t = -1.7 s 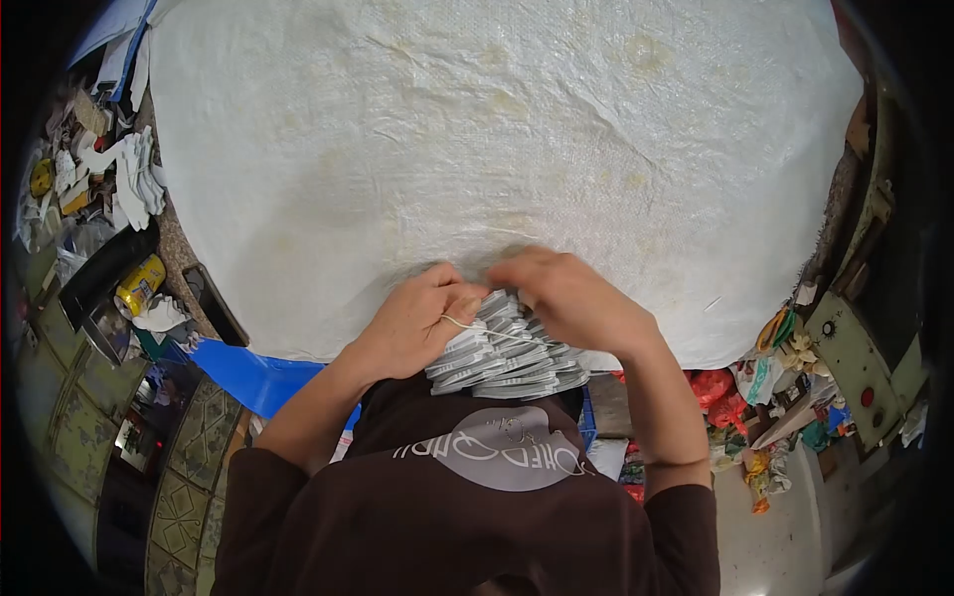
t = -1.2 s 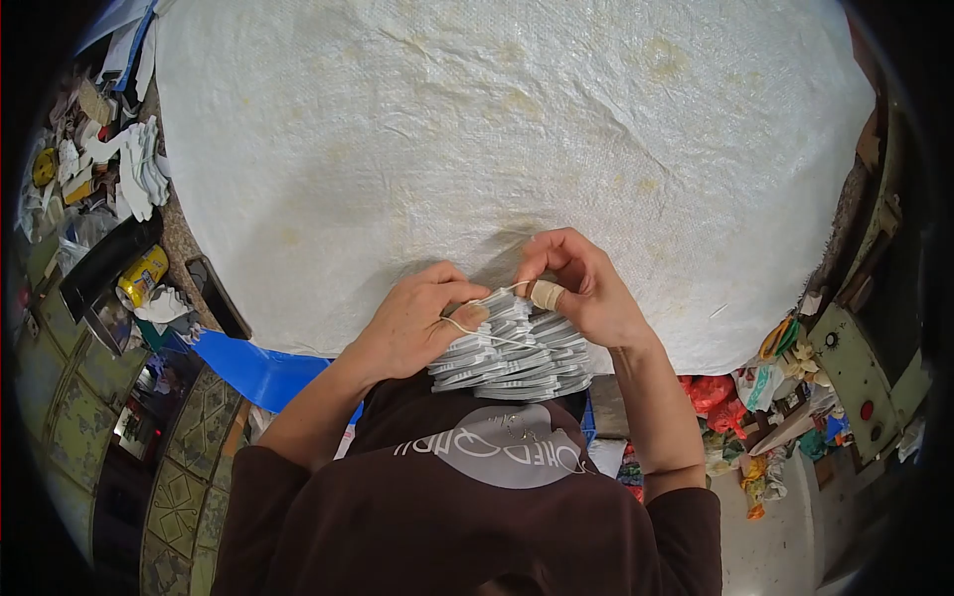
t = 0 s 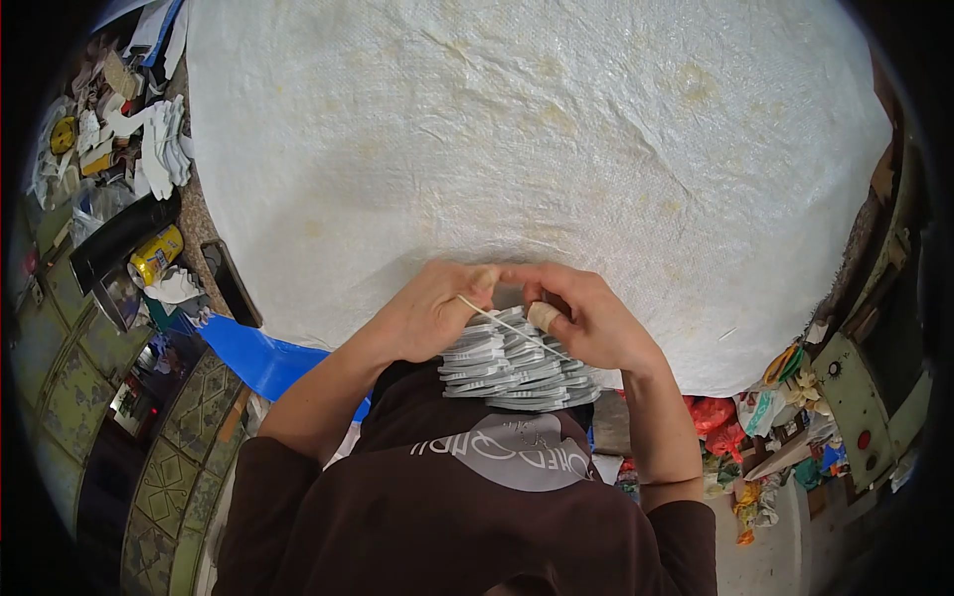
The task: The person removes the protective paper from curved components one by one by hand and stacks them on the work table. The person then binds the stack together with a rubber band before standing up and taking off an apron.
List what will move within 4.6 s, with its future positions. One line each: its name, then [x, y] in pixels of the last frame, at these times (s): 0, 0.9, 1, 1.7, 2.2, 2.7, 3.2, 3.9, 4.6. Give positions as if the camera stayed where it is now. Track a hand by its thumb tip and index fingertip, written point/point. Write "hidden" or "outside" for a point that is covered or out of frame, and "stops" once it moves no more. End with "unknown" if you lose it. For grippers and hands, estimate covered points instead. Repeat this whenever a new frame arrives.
stack of white curved components: [514, 362] [513, 355] [511, 354] [501, 361] [522, 340] [524, 342] [519, 341] [510, 347] [506, 355]
thin rubber band: [499, 322] [492, 305] [484, 308] [483, 312] [532, 300] [535, 371] [481, 366] [485, 374] [502, 345]
left hand: [501, 277]/[518, 283] [467, 284]/[489, 278] [449, 272]/[483, 283] [458, 269]/[487, 284] [464, 268]/[483, 293] [458, 271]/[484, 293] [448, 270]/[482, 291] [430, 352]/[425, 296] [467, 370]/[450, 290]
right hand: [537, 313]/[517, 282] [548, 285]/[530, 262] [554, 287]/[534, 264] [527, 332]/[526, 321] [614, 315]/[619, 305] [586, 423]/[588, 413] [547, 433]/[544, 419] [571, 407]/[582, 388] [574, 350]/[559, 310]

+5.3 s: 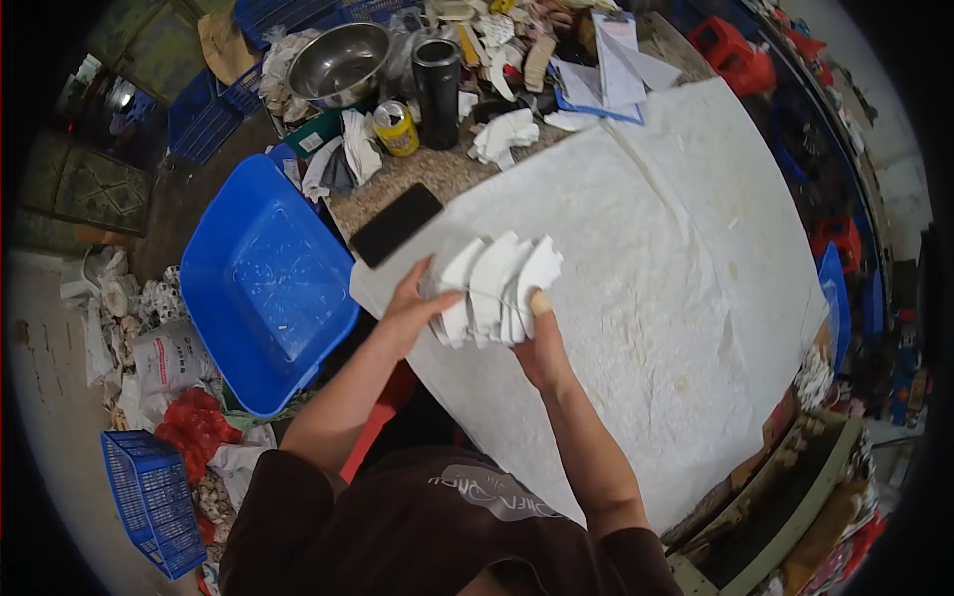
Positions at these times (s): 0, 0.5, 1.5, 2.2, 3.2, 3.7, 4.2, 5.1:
stack of white curved components: [490, 289] [429, 171] [428, 183] stops
thin rubber band: [486, 294] [430, 172] hidden hidden hidden hidden hidden hidden
left hand: [460, 295]/[440, 259] [398, 176]/[387, 168] [390, 525]/[385, 514] [371, 571]/[365, 562] outside [297, 595]/[296, 590] outside/[295, 593] [231, 538]/[235, 532]
right hand: [541, 288]/[512, 277] [475, 179]/[471, 187] [578, 540]/[576, 533] [547, 536]/[546, 525] outside outside outside [343, 595]/[341, 587]

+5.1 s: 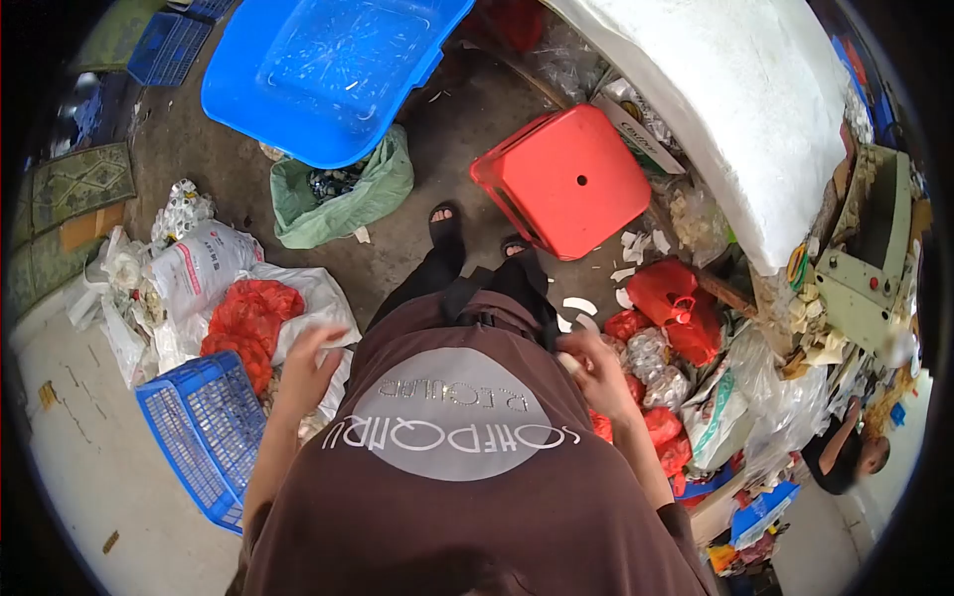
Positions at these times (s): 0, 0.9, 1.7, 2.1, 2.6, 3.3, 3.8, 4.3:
black waist pouch with strap: hidden hidden hidden hidden [338, 252] [97, 344] [91, 178] hidden
left hand: [338, 348]/[344, 334] [439, 337]/[452, 308] [396, 324]/[407, 288] [392, 322]/[403, 294] [253, 225]/[276, 216] unknown
right hand: [567, 358]/[560, 342] [465, 352]/[479, 318] [426, 347]/[446, 308] [431, 341]/[445, 307] [522, 328]/[531, 310] [571, 300]/[571, 292] [529, 233]/[531, 228] [168, 22]/[166, 14]

